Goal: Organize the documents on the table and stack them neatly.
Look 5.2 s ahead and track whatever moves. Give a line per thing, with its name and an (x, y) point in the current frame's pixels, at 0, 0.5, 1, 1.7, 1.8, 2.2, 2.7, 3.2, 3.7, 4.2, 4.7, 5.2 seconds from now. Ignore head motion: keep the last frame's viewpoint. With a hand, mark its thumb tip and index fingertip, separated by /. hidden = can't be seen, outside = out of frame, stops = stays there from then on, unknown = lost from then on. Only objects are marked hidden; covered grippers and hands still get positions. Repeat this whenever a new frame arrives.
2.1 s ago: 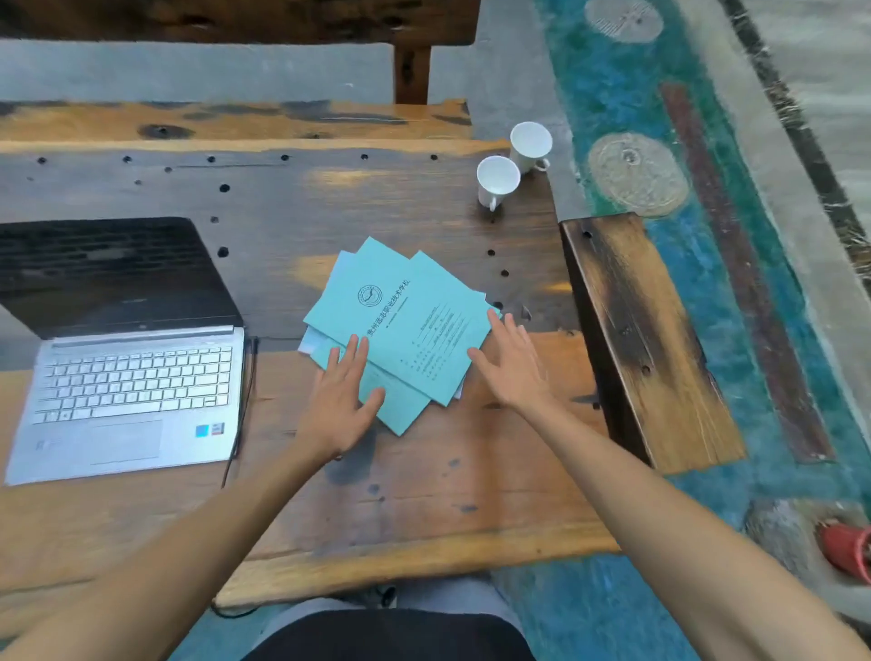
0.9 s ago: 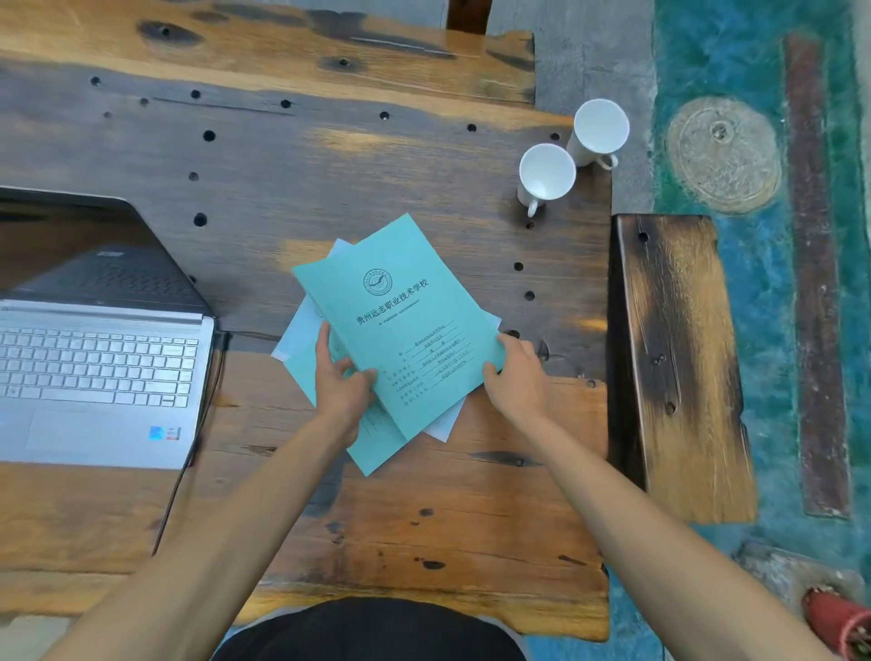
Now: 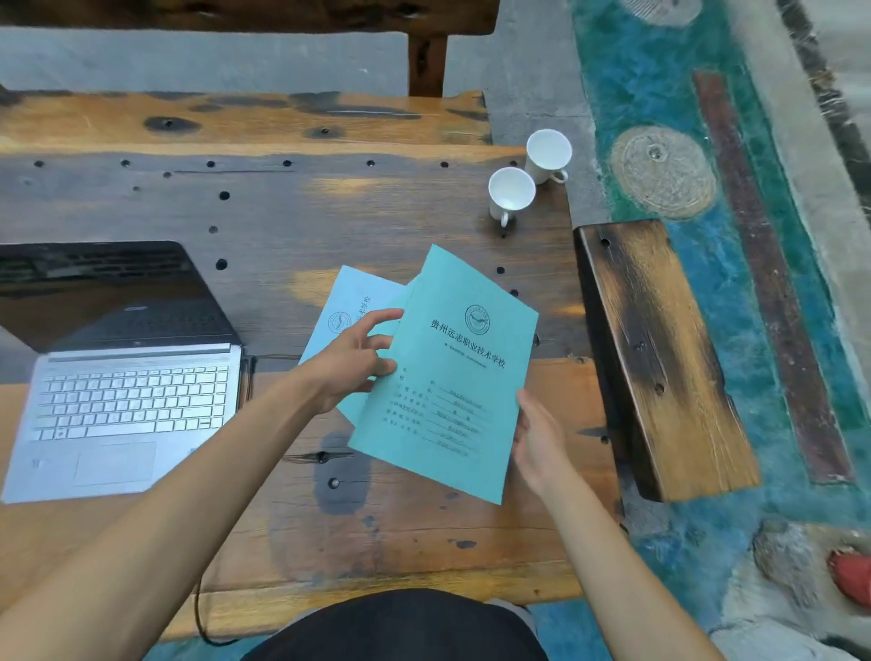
teal booklet: (449, 375) (413, 366) (414, 358) (426, 355) (428, 348) (401, 351) (391, 351) (392, 349) (394, 342) (375, 387) (364, 463) (366, 463)
teal booklet: (361, 401) (361, 401) hidden hidden hidden hidden hidden hidden hidden (374, 369) (364, 437) (365, 440)
light blue booklet: (354, 313) (354, 313) (354, 313) (354, 313) (354, 313) (354, 313) (365, 304) (376, 294) (386, 284) (380, 345) (356, 430) (361, 437)
left hand: (388, 365)/(407, 320) (351, 330)/(376, 316) (360, 334)/(371, 323) (371, 338)/(373, 330) (367, 349)/(366, 338) (388, 410)/(370, 404) (347, 386)/(339, 393) (342, 376)/(333, 373) (349, 375)/(333, 344) (311, 419)/(280, 395) (291, 469)/(280, 430) (286, 474)/(307, 430)
right hand: (518, 390)/(497, 391) (455, 402)/(446, 402) (465, 391)/(472, 390) (485, 368)/(488, 356) (489, 348)/(490, 335) (431, 298)/(416, 291) (413, 297)/(404, 291) (402, 299)/(399, 285) (404, 305)/(395, 271) (465, 368)/(459, 330) (455, 462)/(450, 432) (441, 459)/(440, 438)

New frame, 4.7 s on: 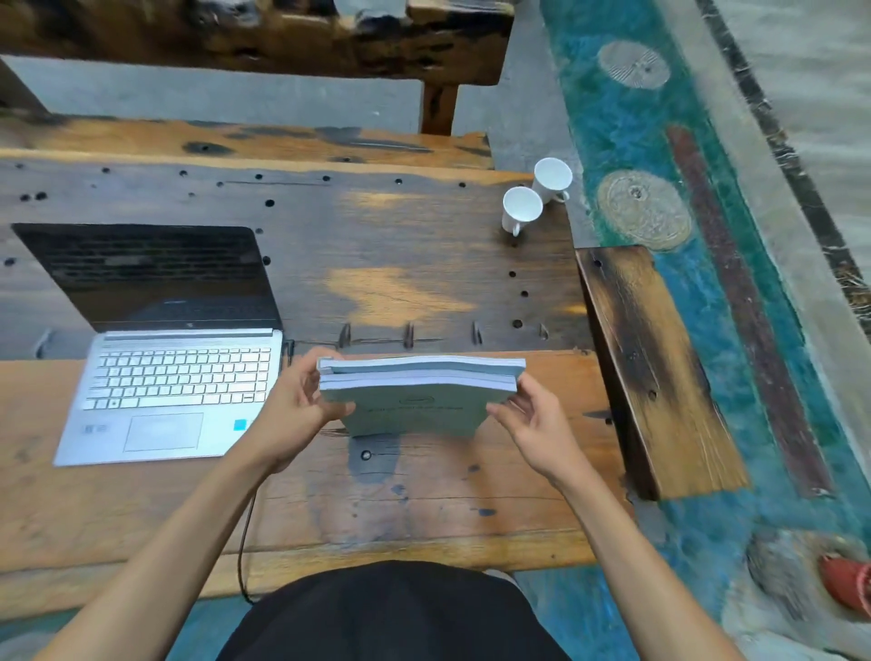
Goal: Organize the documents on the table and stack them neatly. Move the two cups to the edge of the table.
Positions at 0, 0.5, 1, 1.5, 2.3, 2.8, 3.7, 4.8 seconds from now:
teal booklet: (419, 402) (420, 405) (418, 400) (418, 405) (418, 394) (412, 405) (403, 402) (398, 387)
left hand: (353, 410)/(348, 373) (347, 417)/(365, 379) (349, 408)/(354, 369) (345, 416)/(350, 380) (359, 380)/(361, 369) (359, 381)/(366, 379) (383, 343)/(370, 325) (524, 226)/(520, 234)
right hand: (491, 410)/(488, 382) (477, 411)/(476, 394) (481, 410)/(476, 383) (476, 417)/(473, 391) (474, 382)/(475, 373) (462, 384)/(460, 381) (483, 357)/(486, 369) (564, 193)/(559, 199)

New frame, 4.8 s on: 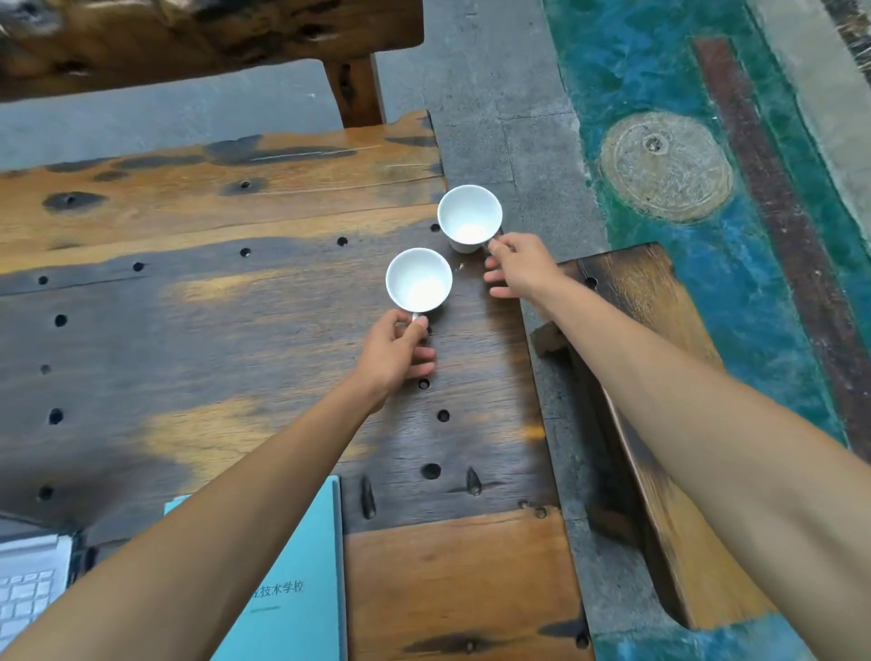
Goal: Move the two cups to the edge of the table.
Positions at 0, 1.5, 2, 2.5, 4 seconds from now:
white cup: (419, 282) outside outside outside outside
white cup: (470, 218) outside outside outside outside
left hand: (421, 319)/(420, 327) outside outside outside outside
right hand: (492, 242)/(485, 252) outside outside outside outside

